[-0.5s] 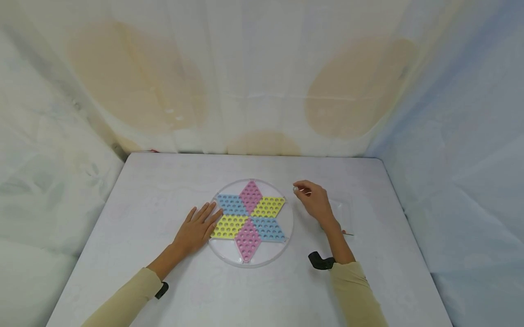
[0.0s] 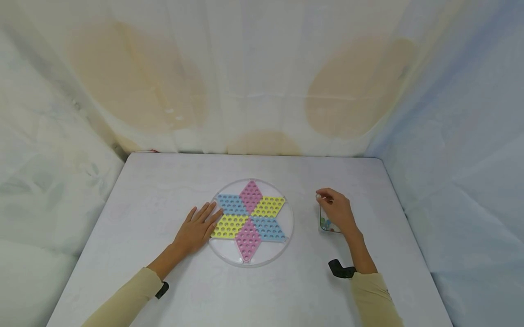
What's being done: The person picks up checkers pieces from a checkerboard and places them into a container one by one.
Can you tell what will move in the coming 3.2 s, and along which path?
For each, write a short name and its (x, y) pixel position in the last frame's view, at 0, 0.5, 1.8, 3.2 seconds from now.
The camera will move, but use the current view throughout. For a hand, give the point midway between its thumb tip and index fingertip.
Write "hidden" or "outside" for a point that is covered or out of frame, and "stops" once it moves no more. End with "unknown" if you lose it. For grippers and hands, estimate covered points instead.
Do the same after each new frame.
small white tweezers: (324, 199) (331, 207) (328, 215) (330, 214)
right hand: (321, 195) (330, 205) (329, 216) (330, 212)

